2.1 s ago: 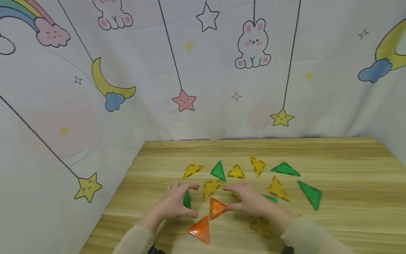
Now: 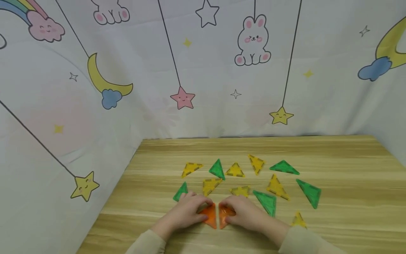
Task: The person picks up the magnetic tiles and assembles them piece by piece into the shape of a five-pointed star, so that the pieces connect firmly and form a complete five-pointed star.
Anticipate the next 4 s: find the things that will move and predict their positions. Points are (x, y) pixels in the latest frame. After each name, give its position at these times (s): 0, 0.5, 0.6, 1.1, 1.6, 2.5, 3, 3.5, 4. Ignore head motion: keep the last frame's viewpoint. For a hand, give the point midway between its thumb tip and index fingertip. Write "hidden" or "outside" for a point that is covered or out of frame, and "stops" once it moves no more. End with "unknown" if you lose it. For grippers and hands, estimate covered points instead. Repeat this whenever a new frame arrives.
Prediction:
orange triangle tile: (209, 215) (209, 215) (209, 216) (208, 215) (209, 216) (199, 212) (199, 212) (199, 212) (202, 211)
orange triangle tile: (225, 215) (222, 214) (223, 215) (221, 215) (223, 216) (213, 212) (212, 212) (212, 211) (214, 208)
yellow equilateral triangle tile: (241, 191) (241, 191) (241, 191) (241, 191) (240, 194) (235, 210) (230, 211) (228, 213) (225, 213)
right hand: (217, 211) (215, 211) (215, 212) (221, 202) (237, 193) (233, 208) (230, 206) (226, 208) (223, 208)

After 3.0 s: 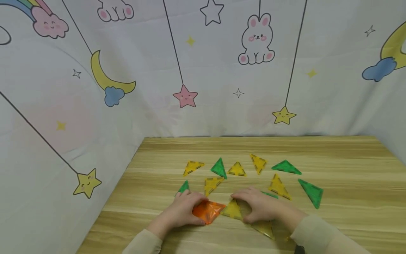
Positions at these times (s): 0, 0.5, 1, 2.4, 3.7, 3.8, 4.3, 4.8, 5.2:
yellow equilateral triangle tile: (237, 169) (237, 169) (237, 169) (236, 169) (240, 187) (240, 188) (241, 191) (241, 191) (239, 203)
right hand: (232, 205) (228, 206) (224, 207) (235, 178) (237, 186) (237, 187) (238, 190) (239, 190) (237, 200)

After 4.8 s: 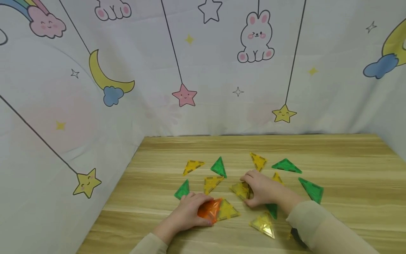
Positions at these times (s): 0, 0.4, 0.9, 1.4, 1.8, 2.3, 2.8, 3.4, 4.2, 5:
orange triangle tile: (204, 211) (204, 210) (203, 211) (202, 212) (198, 214) (199, 215) (199, 227) (202, 226) stops
yellow equilateral triangle tile: (226, 210) (226, 210) (224, 208) (223, 206) stops
yellow equilateral triangle tile: (241, 190) (238, 202) (234, 219) (233, 222) (229, 218) stops
right hand: (239, 189) (236, 200) (230, 215) (229, 220) (226, 216) (227, 214) (227, 213) (228, 212) (230, 207) (257, 193)

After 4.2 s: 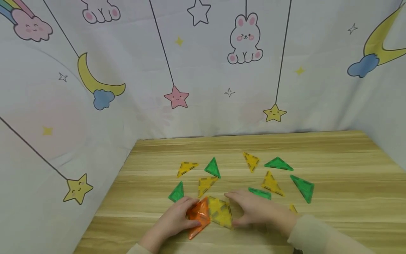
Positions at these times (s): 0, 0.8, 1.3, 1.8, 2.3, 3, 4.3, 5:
yellow equilateral triangle tile: (258, 223) (258, 223) (258, 223) (257, 223) (256, 227) (251, 234) (243, 234) (236, 234)
left hand: (197, 210) (197, 210) (199, 212) (199, 211) (209, 209) stops
right hand: (224, 206) (250, 192) (259, 196) (252, 219) (252, 223) (247, 230) (238, 230) (232, 227)

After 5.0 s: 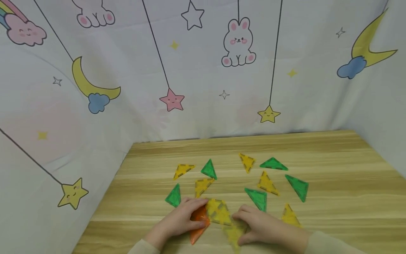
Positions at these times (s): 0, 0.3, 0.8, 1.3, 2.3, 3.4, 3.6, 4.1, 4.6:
yellow equilateral triangle tile: (233, 234) (231, 236) (229, 237) (226, 236) (224, 233) stops
left hand: (204, 210) (204, 209) (203, 210) (204, 210) (198, 214) (193, 219) stops
right hand: (229, 227) (228, 226) (227, 229) (225, 226) (225, 220) stops

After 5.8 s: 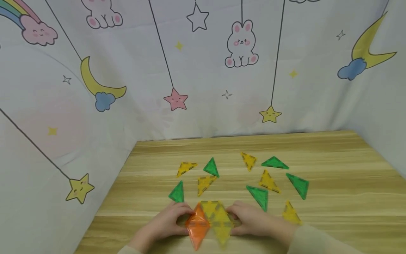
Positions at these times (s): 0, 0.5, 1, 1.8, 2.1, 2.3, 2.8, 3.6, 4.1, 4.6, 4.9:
orange triangle tile: (197, 234) (187, 235) stops
orange triangle tile: (199, 215) (190, 217) stops
yellow equilateral triangle tile: (222, 234) (213, 236) stops
yellow right-angled triangle tile: (205, 183) (205, 183) (205, 183) (204, 183) (210, 186) (211, 185) (214, 184) (205, 177) (210, 176) (216, 178) (218, 180)
yellow right-angled triangle tile: (185, 167) (185, 167) (185, 167) (185, 167) (185, 167) (185, 167) (185, 167) (187, 167) (189, 168) (192, 171) (192, 172)
green triangle tile: (211, 168) (211, 168) (211, 168) (211, 168) (213, 172) (213, 172) (214, 172) (233, 161) stops
left hand: (190, 221) (182, 221) (176, 197) (178, 180) (181, 176) (184, 174) (206, 184) (188, 167) (188, 173) stops
right hand: (223, 219) (215, 222) (216, 196) (208, 185) (214, 184) (216, 181) (217, 176) (222, 171) (213, 175) (221, 177) (221, 177)

